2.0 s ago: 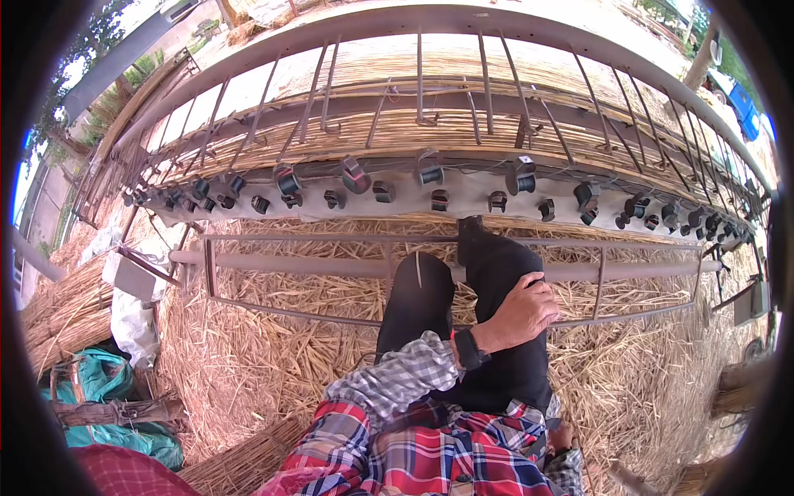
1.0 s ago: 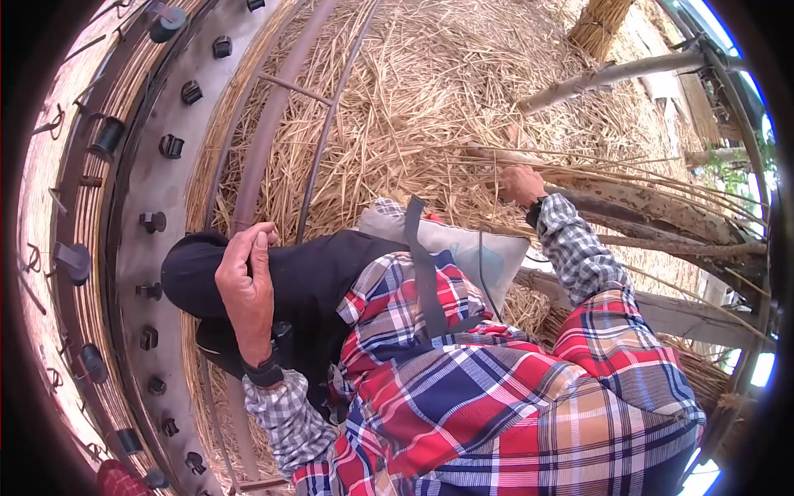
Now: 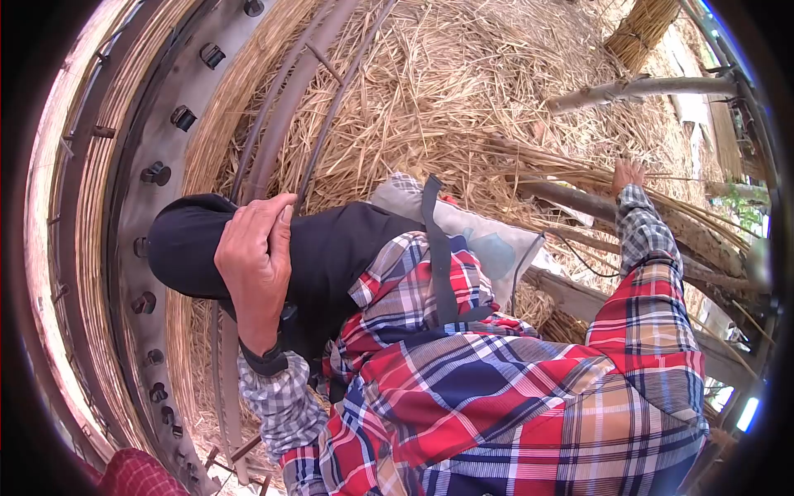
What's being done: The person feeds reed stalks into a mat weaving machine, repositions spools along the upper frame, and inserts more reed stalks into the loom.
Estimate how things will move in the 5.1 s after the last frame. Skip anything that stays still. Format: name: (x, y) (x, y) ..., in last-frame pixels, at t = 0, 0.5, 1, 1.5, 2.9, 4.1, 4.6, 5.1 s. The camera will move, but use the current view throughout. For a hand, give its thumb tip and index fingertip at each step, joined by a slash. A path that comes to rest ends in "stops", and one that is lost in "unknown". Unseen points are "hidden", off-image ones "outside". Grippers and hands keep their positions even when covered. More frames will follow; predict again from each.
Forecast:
small bunch of long reed stalks: (628, 177) (610, 140) (509, 37) hidden (138, 428) (112, 411) (110, 414) (113, 427)
left hand: (288, 208)/(287, 199) (291, 206)/(290, 197) (269, 221)/(267, 199) (168, 255)/(192, 198) outside (148, 492)/(139, 482) (135, 475)/(127, 466) (133, 473)/(127, 467)
right hand: (620, 177)/(620, 164) (594, 137)/(597, 138) (507, 42)/(513, 33) (162, 41)/outside (119, 164)/(102, 174) (115, 198)/(99, 204) (91, 317)/(82, 326) (97, 322)/(88, 327)

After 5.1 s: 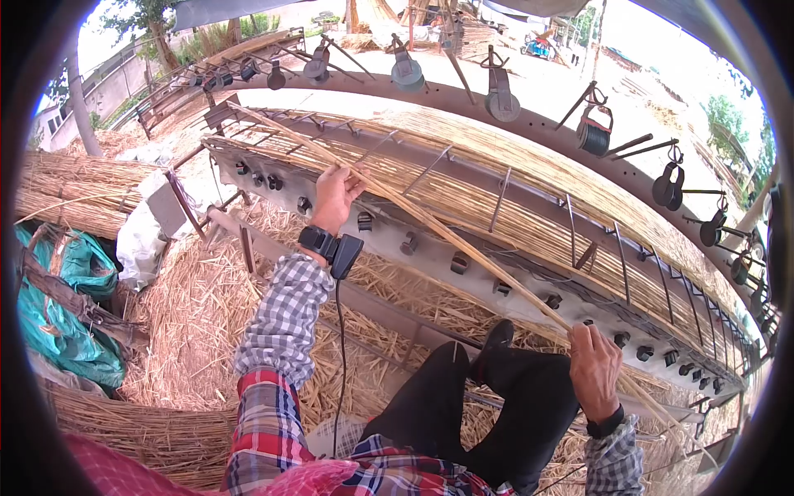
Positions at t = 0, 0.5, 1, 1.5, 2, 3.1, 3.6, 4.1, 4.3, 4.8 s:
small bunch of long reed stalks: (447, 234) (449, 235) (461, 224) (502, 194) (616, 229) (656, 313) (662, 321) (666, 303) (655, 285) (624, 232)
left hand: (345, 167)/(352, 162) (352, 170)/(354, 168) (338, 160)/(348, 159) (371, 150)/(385, 156) (396, 186)/(407, 184) (499, 176)/(504, 183) (494, 180)/(499, 185) (498, 181)/(503, 187) (498, 176)/(504, 184) (517, 185)/(519, 194)
right hand: (574, 342)/(579, 336) (580, 338)/(584, 334) (633, 349)/(640, 337) (657, 297)/(661, 284) (646, 251)/(644, 248) (698, 347)/(690, 345) (729, 401)/(717, 380) (740, 376)/(741, 365) (732, 365)/(734, 360) (709, 306)/(708, 306)

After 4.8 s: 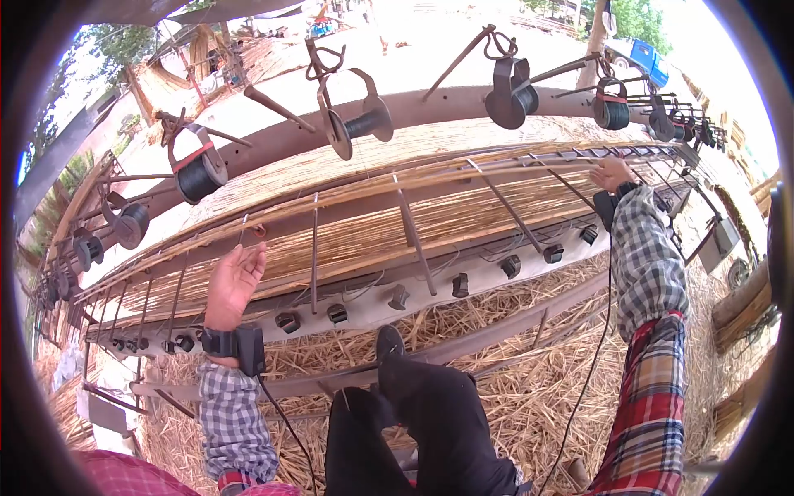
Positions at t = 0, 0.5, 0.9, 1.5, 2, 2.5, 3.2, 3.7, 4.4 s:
small bunch of long reed stalks: (403, 180) (487, 188) hidden hidden hidden hidden hidden hidden hidden
single thick reed stalk: hidden hidden hidden hidden hidden outside (656, 425) (653, 489) (401, 437)
left hand: (238, 245)/(251, 247) (264, 315)/(281, 291) (473, 447)/(481, 439) (470, 445)/(477, 438) (453, 433)/(459, 425) (444, 425)/(451, 417) (513, 446)/(521, 432) outside (429, 476)/(457, 463)
right hand: (596, 158)/(594, 159) (632, 298)/(627, 286) outside outside outside outside (576, 445)/(578, 447) (544, 444)/(544, 439) (562, 451)/(564, 451)

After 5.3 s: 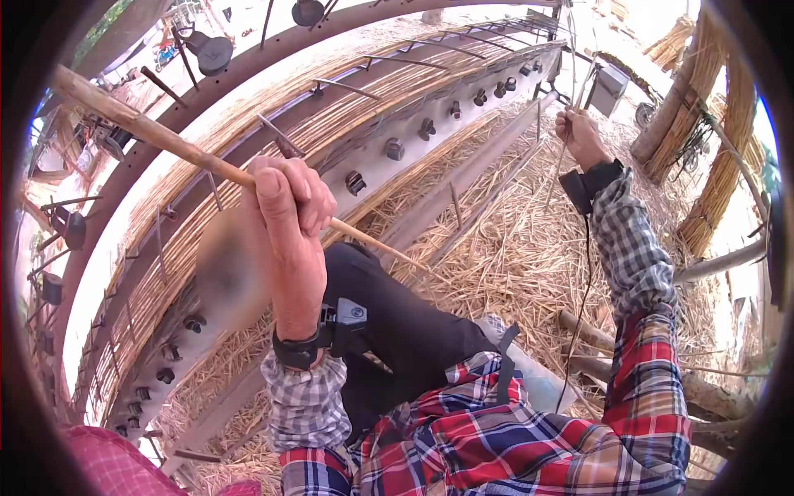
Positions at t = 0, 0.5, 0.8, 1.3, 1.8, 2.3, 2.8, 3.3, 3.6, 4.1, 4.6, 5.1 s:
single thick reed stalk: (242, 179) (207, 189) (204, 211) (277, 312) (356, 291) (334, 217) (293, 160) (165, 258) (137, 272) (133, 263) (150, 279) (145, 282)
short thin reed piece: (571, 124) (390, 55) hidden hidden hidden hidden hidden hidden hidden hidden hidden hidden
left hand: (259, 173)/(299, 199) (244, 191)/(284, 208) (215, 169)/(255, 175) (88, 431)/(141, 424) (169, 415)/(173, 409) (157, 428)/(160, 418) (147, 334)/(151, 310) (119, 316)/(121, 300) (100, 321)/(108, 316) (108, 296)/(112, 288) (101, 365)/(107, 351) (102, 347)/(109, 334)
right hand: (565, 112)/(562, 109) (360, 66)/(366, 78) (352, 277)/(333, 251) (350, 281)/(341, 261) (495, 194)/(492, 187) (508, 75)/(502, 68) (435, 67)/(426, 63) (377, 74)/(381, 72) (371, 72)/(375, 71) (361, 75)/(360, 72) (406, 64)/(401, 56) (401, 60)/(398, 53)

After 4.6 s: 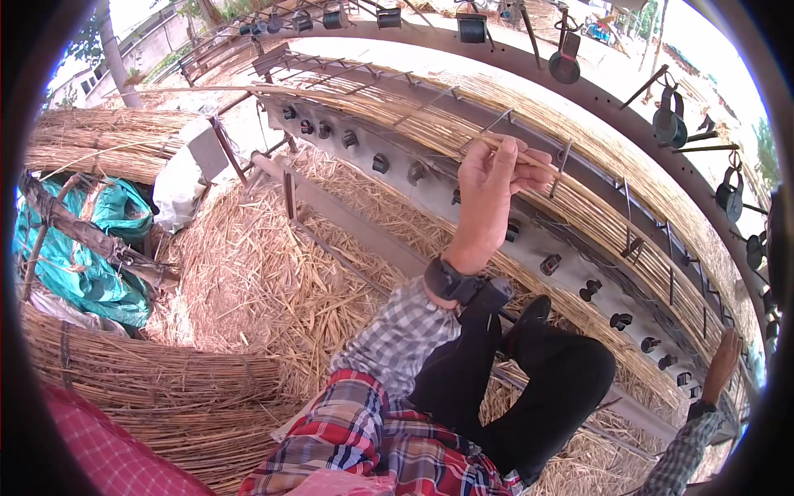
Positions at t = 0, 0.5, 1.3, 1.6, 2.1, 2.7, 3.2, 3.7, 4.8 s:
single thick reed stalk: (552, 174) (539, 163) (558, 167) (543, 160) (543, 136) hidden hidden hidden hidden
left hand: (509, 142)/(522, 151) (509, 134)/(522, 144) (515, 144)/(536, 153) (509, 134)/(521, 145) (520, 118)/(527, 123) (571, 162)/(576, 164) (612, 218)/(612, 216) (611, 422)/(614, 417) (605, 423)/(611, 418)
right hand: (725, 338)/(729, 330) (727, 330)/(730, 324) (722, 330)/(724, 329) (719, 329)/(721, 323) (711, 308)/(714, 296) (692, 353)/(700, 335) outside outside outside

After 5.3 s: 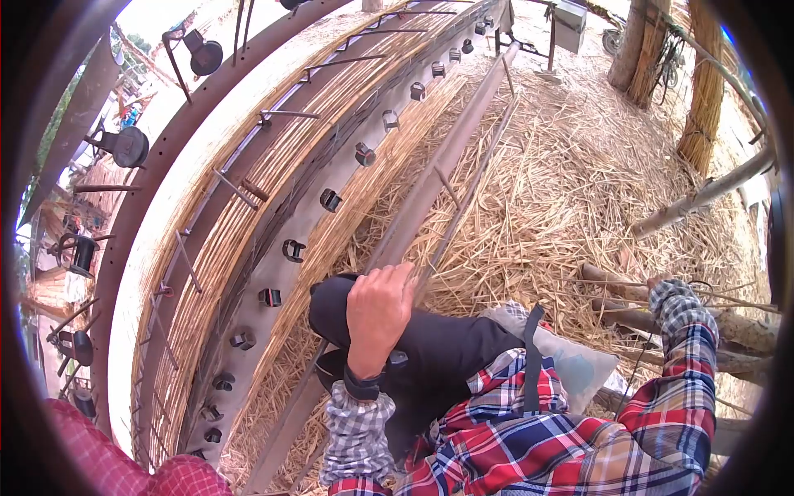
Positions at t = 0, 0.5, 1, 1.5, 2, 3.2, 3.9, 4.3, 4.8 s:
bunch of several thin reed stalks: (664, 288) (681, 290) (687, 297) (679, 284) (622, 161) (346, 6) (248, 44) (224, 188) (245, 361)
left hand: (413, 282)/(407, 267) (415, 280)/(411, 268) (419, 276)/(414, 266) (416, 277)/(411, 268) (411, 280)/(407, 270) (358, 261)/(366, 214) (225, 314)/(262, 244) (193, 452)/(181, 371) (227, 448)/(217, 437)
right hand: (652, 309)/(651, 305) (661, 291)/(658, 293) (671, 303)/(671, 299) (670, 287)/(668, 284) (606, 149)/(613, 150) (230, 64)/(231, 92) (115, 168)/(108, 170) (47, 326)/(49, 334) (245, 379)/(221, 391)

